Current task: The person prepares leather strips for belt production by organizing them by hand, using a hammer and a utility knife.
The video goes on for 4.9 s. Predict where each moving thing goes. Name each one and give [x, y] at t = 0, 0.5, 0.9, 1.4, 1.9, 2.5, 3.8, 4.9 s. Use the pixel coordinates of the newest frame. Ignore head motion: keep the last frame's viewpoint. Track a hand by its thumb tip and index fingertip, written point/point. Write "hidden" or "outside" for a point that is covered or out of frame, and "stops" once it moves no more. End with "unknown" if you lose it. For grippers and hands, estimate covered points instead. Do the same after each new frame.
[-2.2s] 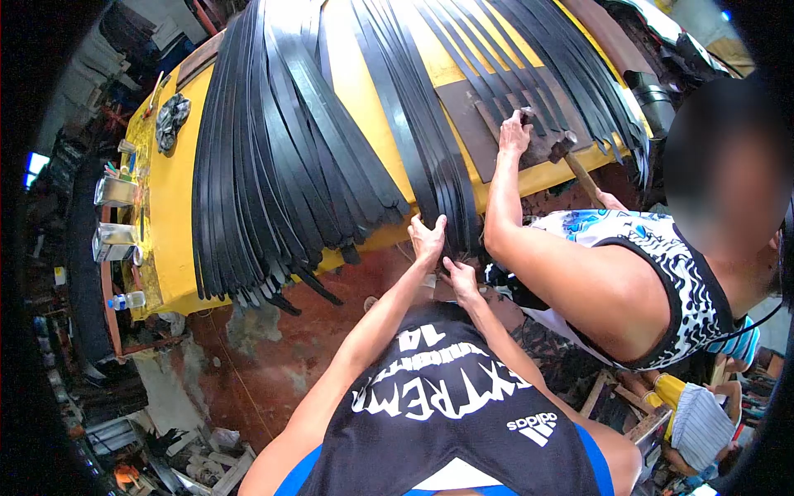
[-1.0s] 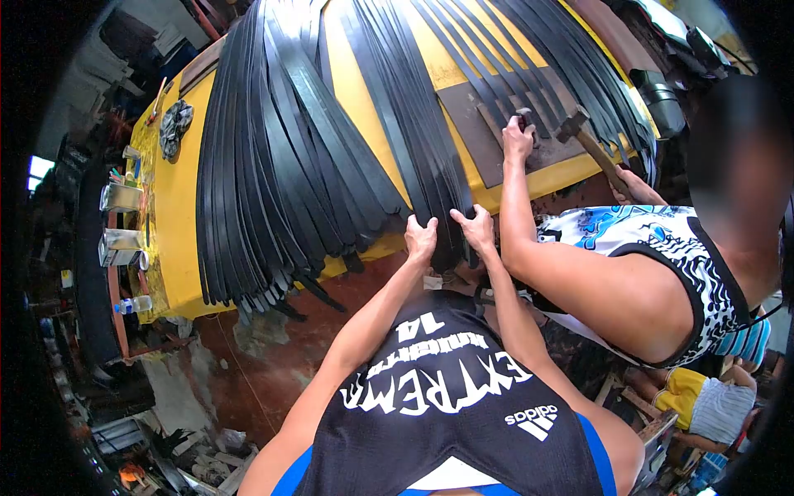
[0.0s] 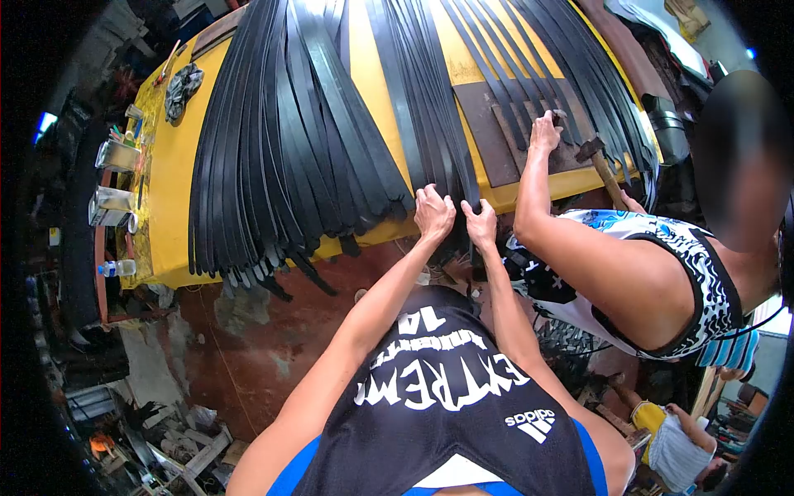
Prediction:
bundle of black leather strips: [431, 99] [430, 94] [430, 93] [425, 94] [427, 93] [425, 91] [377, 49] outside
left hand: [448, 197]/[431, 186] [459, 187]/[427, 178] [437, 184]/[424, 179] [441, 184]/[418, 179] [449, 181]/[425, 173] [450, 195]/[414, 179] [414, 162]/[416, 153] outside
right hand: [462, 201]/[472, 206] [461, 199]/[466, 201] [459, 200]/[462, 200] [451, 198]/[453, 195] [450, 190]/[443, 200] [460, 177]/[443, 195] [473, 193]/[515, 195] outside

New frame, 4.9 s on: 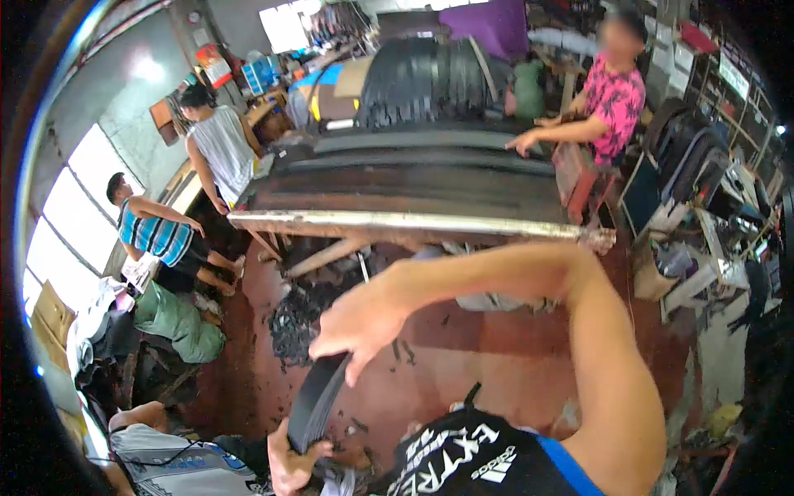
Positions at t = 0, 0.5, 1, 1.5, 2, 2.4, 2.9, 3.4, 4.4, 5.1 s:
bundle of black leather strips: [305, 428] [260, 306] [290, 192] [367, 183] [377, 195] [341, 168] [354, 173] [376, 175] [437, 172] [440, 172]
left hand: [328, 444]/[312, 423] [286, 325]/[276, 315] [324, 232]/[319, 228] [345, 305]/[340, 301] [246, 276]/[245, 267] [250, 195]/[253, 183] [290, 183]/[293, 173] [303, 184]/[302, 170] [359, 176]/[356, 166] [387, 177]/[384, 164]
right hand: [357, 388]/[337, 355] [285, 256]/[280, 234] [275, 139]/[279, 121] [375, 69]/[363, 59] [452, 147]/[440, 134] [471, 170]/[462, 155] [485, 179]/[480, 166] [482, 186]/[479, 174] [498, 185]/[509, 172] [511, 185]/[527, 170]

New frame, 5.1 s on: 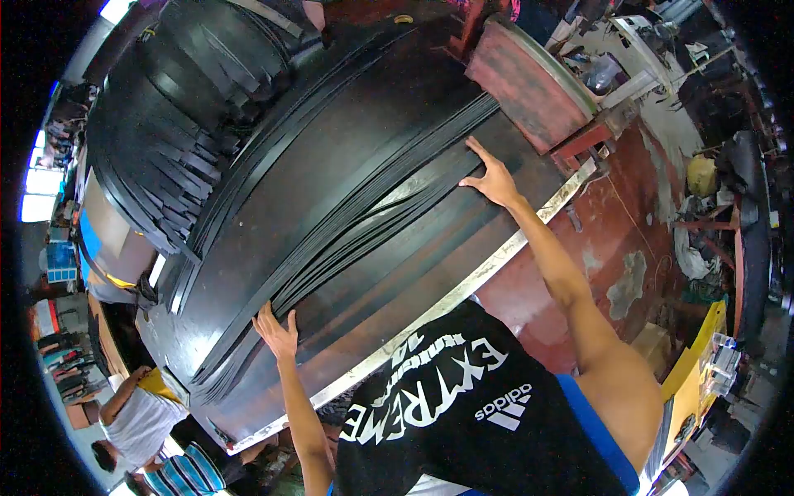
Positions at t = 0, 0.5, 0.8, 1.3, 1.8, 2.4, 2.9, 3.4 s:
bundle of black leather strips: [350, 254] [343, 252] [345, 253] [365, 241] [367, 241] [367, 247] [373, 246] [382, 252]
left hand: [292, 311]/[267, 302] [310, 292]/[286, 280] [313, 295]/[294, 283] [351, 269]/[332, 247] [350, 265]/[334, 245] [350, 265]/[335, 246] [350, 264]/[333, 246] [359, 273]/[339, 254]
right hand: [461, 183]/[467, 140] [462, 180]/[464, 142] [462, 179]/[465, 143] [461, 183]/[465, 143] [462, 184]/[470, 140] [459, 185]/[469, 141] [459, 189]/[469, 145] [482, 260]/[485, 247]

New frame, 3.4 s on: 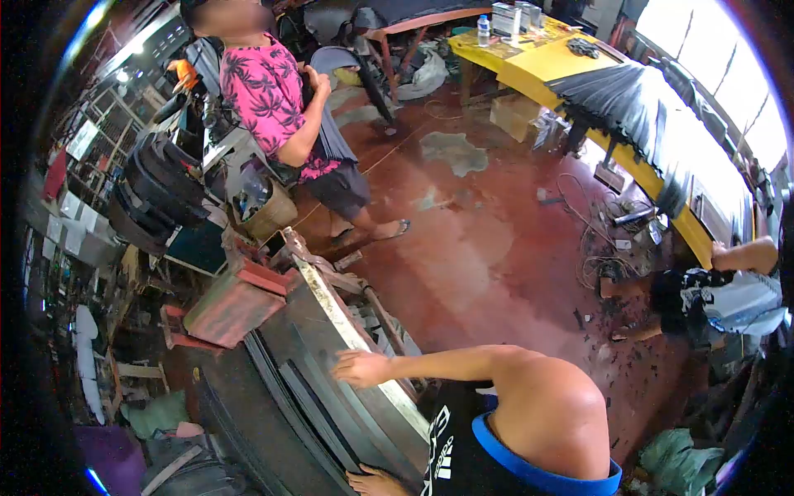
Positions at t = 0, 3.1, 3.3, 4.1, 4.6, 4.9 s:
bundle of black leather strips: [341, 449] [330, 440] [330, 440] [330, 440] [372, 481] [375, 478]

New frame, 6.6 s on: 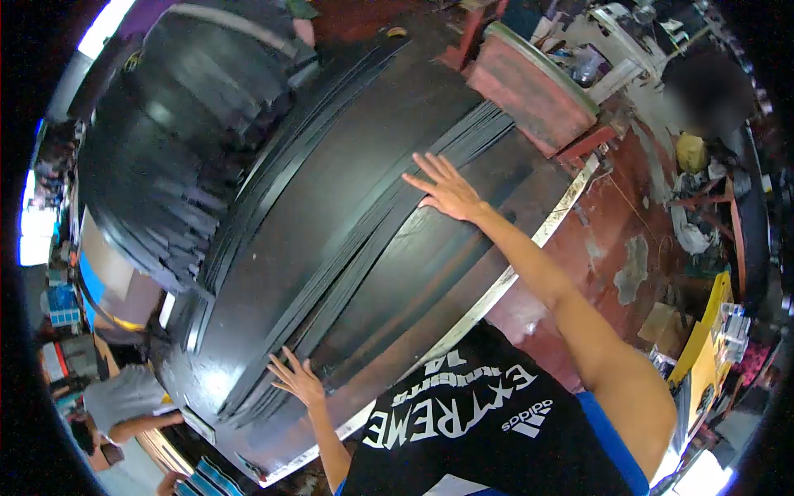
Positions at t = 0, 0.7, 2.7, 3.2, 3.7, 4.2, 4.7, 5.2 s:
bundle of black leather strips: [354, 273] [324, 292] hidden hidden hidden hidden hidden hidden
left hand: [306, 360]/[285, 347] [265, 381]/[239, 380] unknown

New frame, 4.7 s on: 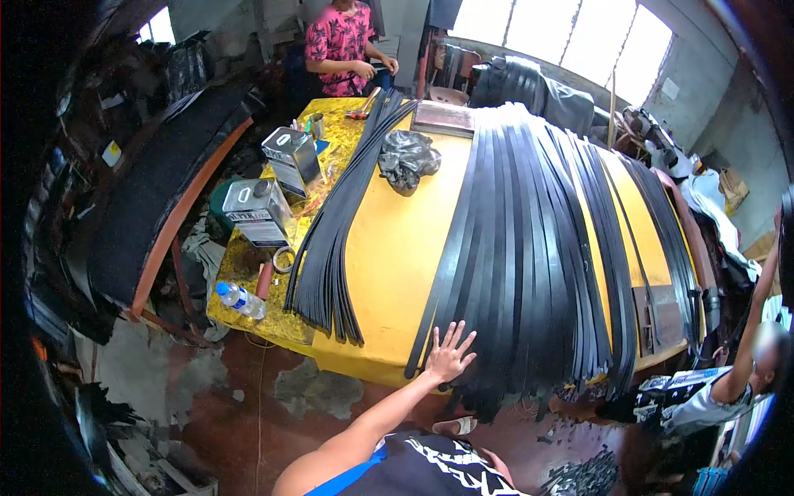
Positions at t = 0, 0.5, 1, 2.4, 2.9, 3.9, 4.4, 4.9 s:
bundle of black leather strips: [605, 229] [605, 229] [605, 229] [586, 286] [593, 274] [590, 283] [587, 281] [599, 276]
left hand: [473, 356]/[475, 333] [472, 355]/[474, 333] [469, 353]/[472, 333] [615, 373]/[604, 367] [614, 363]/[601, 365] [611, 362]/[602, 362] [611, 367]/[601, 364] [619, 361]/[623, 345]
right hand: [484, 461]/[483, 453] [487, 455]/[477, 455] [522, 448]/[517, 451] [622, 366]/[617, 365] [623, 364]/[619, 361] [623, 365]/[620, 363] [619, 364]/[619, 363] [637, 360]/[637, 361]

